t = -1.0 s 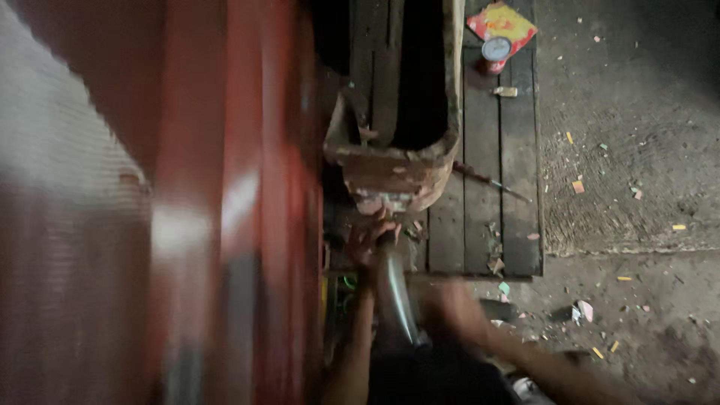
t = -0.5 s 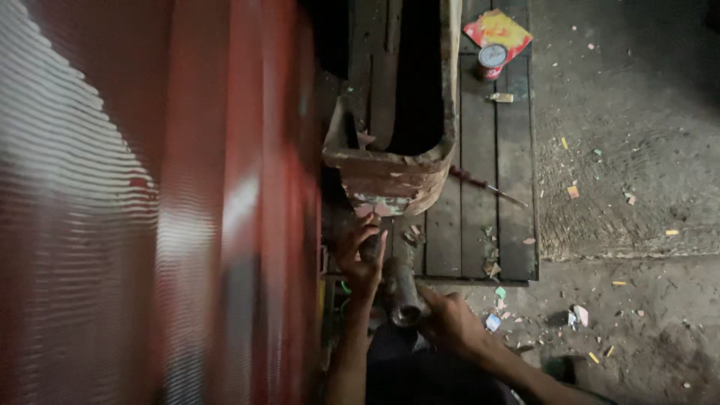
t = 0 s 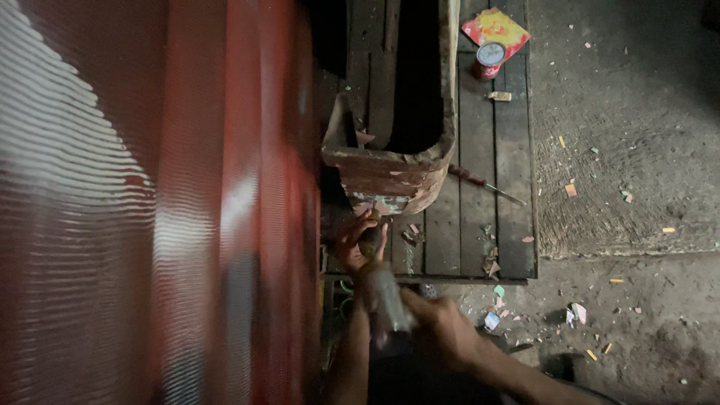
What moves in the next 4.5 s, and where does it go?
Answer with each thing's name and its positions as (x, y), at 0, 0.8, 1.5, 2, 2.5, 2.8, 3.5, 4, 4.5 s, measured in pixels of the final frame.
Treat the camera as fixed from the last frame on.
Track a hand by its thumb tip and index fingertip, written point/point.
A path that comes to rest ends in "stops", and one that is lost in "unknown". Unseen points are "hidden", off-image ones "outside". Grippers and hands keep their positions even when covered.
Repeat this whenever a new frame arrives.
hammer with cylindrical metal head: (385, 301) (415, 292) (393, 357) (415, 297) (413, 310) (412, 315) (410, 312) (413, 307) (403, 366)
dark-handled chisel: (370, 235) (368, 236) (382, 238) (371, 252) (380, 250) (382, 248) (378, 240) (381, 237) (373, 241)
left hand: (385, 226)/(371, 220) (383, 230)/(369, 223) (395, 229)/(385, 225) (387, 241)/(382, 238) (395, 235)/(392, 234) (395, 233)/(390, 233) (381, 224)/(373, 216) (399, 227)/(392, 222) (384, 233)/(386, 229)
right hand: (409, 327)/(397, 305) (428, 325)/(420, 290) (420, 369)/(415, 353) (439, 328)/(430, 305) (431, 337)/(425, 317) (431, 340)/(419, 308) (425, 338)/(418, 314) (425, 334)/(419, 309) (435, 369)/(418, 343)

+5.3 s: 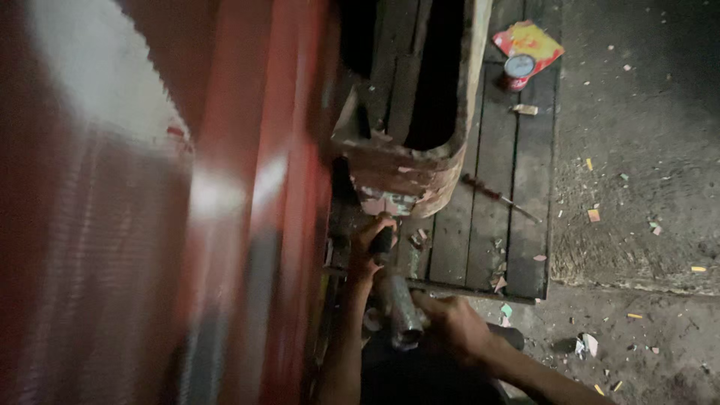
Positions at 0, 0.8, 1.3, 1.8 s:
hammer with cylindrical metal head: (398, 308) (405, 318) (399, 290) (412, 312)

